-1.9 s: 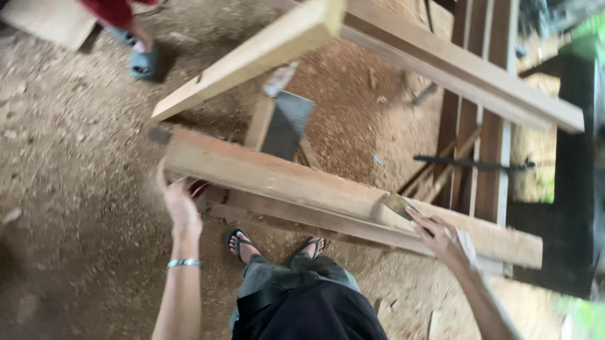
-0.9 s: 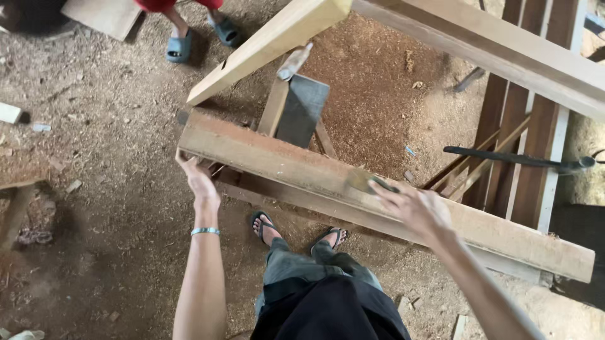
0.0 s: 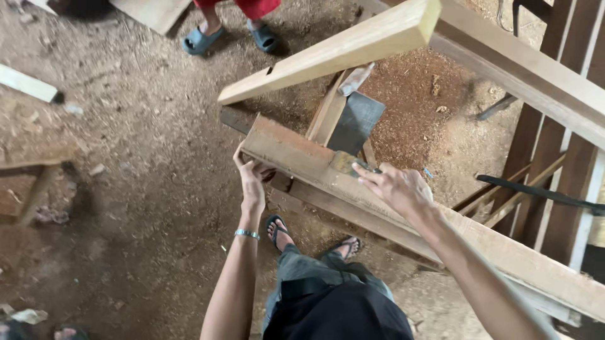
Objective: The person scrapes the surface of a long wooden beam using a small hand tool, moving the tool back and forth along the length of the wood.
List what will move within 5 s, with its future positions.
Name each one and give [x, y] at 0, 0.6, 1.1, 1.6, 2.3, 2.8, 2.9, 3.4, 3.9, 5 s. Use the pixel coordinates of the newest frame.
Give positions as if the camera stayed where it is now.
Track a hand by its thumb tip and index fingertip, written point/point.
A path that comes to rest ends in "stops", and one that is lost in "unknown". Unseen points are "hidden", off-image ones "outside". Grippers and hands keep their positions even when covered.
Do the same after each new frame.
putty knife with dark handle: [359, 166] [302, 141] [283, 135] [350, 130] [478, 261] [462, 222] [465, 223] [416, 190] [404, 170] [497, 252]
left hand: [249, 160]/[244, 141] [248, 159]/[246, 140] [257, 162]/[249, 140] [245, 155]/[247, 141] [231, 150]/[222, 141] [243, 142]/[228, 139] [241, 142]/[228, 137] [235, 142]/[223, 135] [230, 145]/[220, 137] [219, 134]/[206, 122]
right hand: [390, 174]/[356, 173] [331, 155]/[302, 148] [298, 140]/[273, 134] [358, 140]/[356, 124] [477, 265]/[482, 276] [461, 225]/[463, 222] [459, 219]/[463, 219] [414, 190]/[425, 203] [403, 177]/[412, 181] [494, 257]/[496, 257]

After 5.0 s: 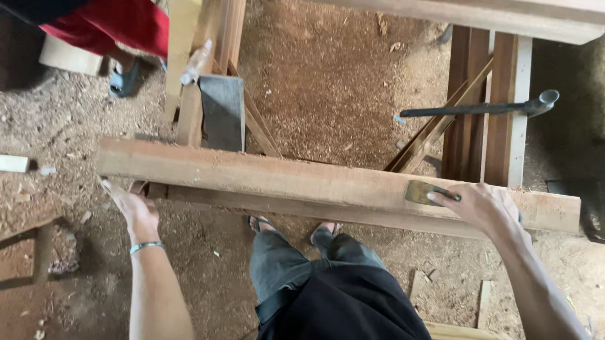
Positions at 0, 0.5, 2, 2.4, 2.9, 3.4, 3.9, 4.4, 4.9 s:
putty knife with dark handle: [436, 194] [438, 202] [384, 196] [372, 195] [361, 188] [369, 180] [350, 182] [330, 190] [315, 194]
left hand: [101, 180]/[97, 171] [107, 183]/[108, 181] [102, 183]/[101, 179] [105, 188]/[107, 183] [104, 189]/[110, 185] [97, 191]/[101, 182] [104, 189]/[108, 179] [104, 190]/[114, 178] [104, 188]/[113, 176]
right hand: [429, 201]/[440, 198] [433, 208]/[450, 215] [382, 204]/[402, 205] [373, 200]/[395, 202] [356, 196]/[389, 205] [347, 183]/[382, 198] [338, 187]/[371, 198] [328, 196]/[362, 204] [316, 205]/[336, 202]

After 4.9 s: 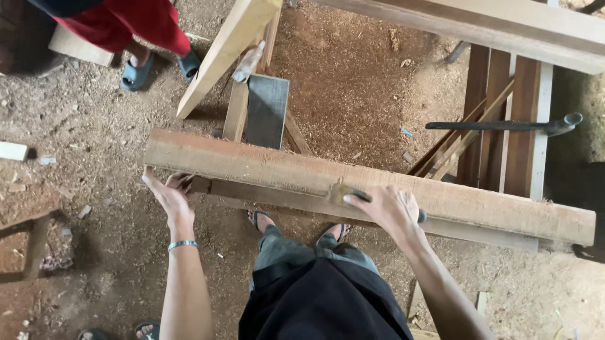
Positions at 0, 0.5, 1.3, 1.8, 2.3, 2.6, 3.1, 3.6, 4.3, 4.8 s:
putty knife with dark handle: [355, 195] [352, 192] [352, 188] [329, 192] [329, 190] [319, 182] [315, 178] [297, 174] [304, 159] [303, 181]
left hand: [141, 177]/[144, 166] [141, 176]/[143, 166] [137, 183]/[145, 168] [133, 179]/[140, 165] [131, 179]/[138, 173] [116, 190]/[139, 174] [109, 183]/[140, 169] [112, 181]/[148, 171] [124, 177]/[161, 167] [133, 178]/[163, 169]
right hand: [359, 205]/[374, 205] [353, 200]/[384, 215] [346, 193]/[381, 207] [325, 199]/[339, 191] [319, 197]/[353, 209] [304, 188]/[323, 186] [302, 186]/[330, 200] [286, 182]/[305, 176] [287, 166]/[322, 181] [287, 183]/[303, 167]

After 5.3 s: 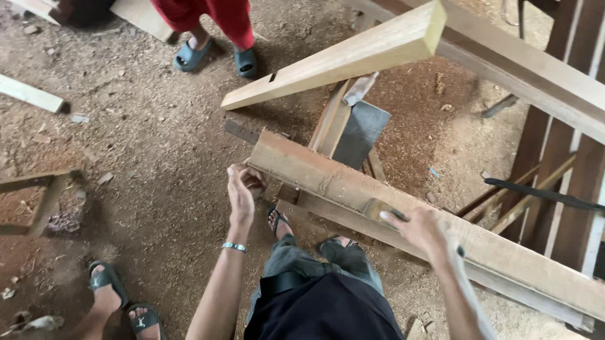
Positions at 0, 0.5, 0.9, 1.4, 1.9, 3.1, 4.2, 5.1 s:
putty knife with dark handle: [391, 214] [392, 199] [352, 172] [335, 182] [323, 168] [310, 163] [296, 145] [320, 168]
left hand: [227, 170]/[250, 169] [225, 168]/[251, 172] [224, 169]/[250, 166] [226, 172]/[250, 167] [224, 171]/[251, 169] [228, 178]/[250, 166] [229, 181]/[250, 164] [244, 181]/[254, 162]
right hand: [384, 216]/[411, 233] [375, 201]/[386, 197] [350, 180]/[375, 194] [331, 186]/[353, 203] [319, 172]/[348, 186] [306, 165]/[332, 182] [287, 148]/[313, 167] [306, 171]/[324, 178]

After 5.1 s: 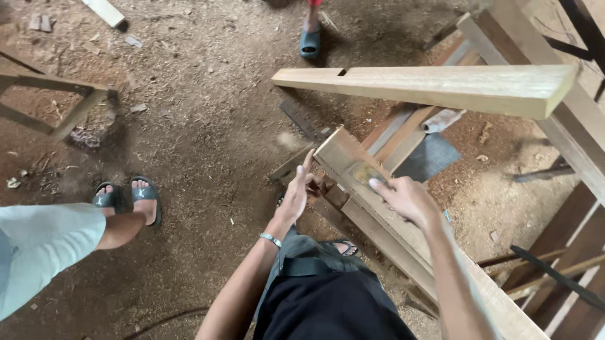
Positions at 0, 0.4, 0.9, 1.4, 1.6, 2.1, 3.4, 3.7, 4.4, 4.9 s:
putty knife with dark handle: [378, 180] [333, 148] [381, 208] [360, 235] [358, 233] [350, 225] [329, 206] [413, 237] [371, 234] [394, 254]
left hand: [298, 168]/[309, 153] [291, 168]/[303, 152] [379, 229]/[375, 204] [362, 250]/[353, 227] [364, 247]/[354, 226] [350, 238]/[337, 220] [331, 216]/[320, 199] [402, 259]/[408, 232] [396, 160]/[387, 157] [400, 167]/[367, 174]
right hand: [365, 179]/[377, 191] [332, 153]/[337, 166] [388, 216]/[377, 214] [458, 213]/[451, 204] [449, 215]/[438, 208] [446, 215]/[434, 209] [451, 218]/[439, 211] [408, 247]/[399, 232] [369, 240]/[378, 238] [389, 259]/[397, 264]

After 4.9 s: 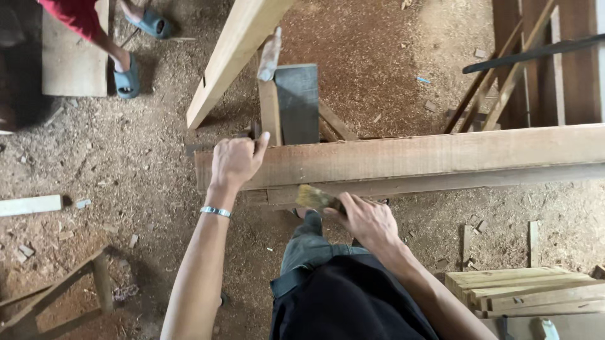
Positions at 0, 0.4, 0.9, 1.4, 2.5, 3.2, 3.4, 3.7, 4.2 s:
putty knife with dark handle: [331, 202] [405, 204] [483, 203] [349, 223] [318, 223] [334, 213] [339, 211] [320, 212] [348, 205]
right hand: [326, 213]/[344, 205] [402, 211]/[415, 208] [481, 206]/[488, 211] [345, 229]/[356, 220] [319, 238]/[330, 207] [333, 228]/[337, 201] [330, 224]/[334, 198] [321, 225]/[319, 198] [351, 222]/[348, 198]

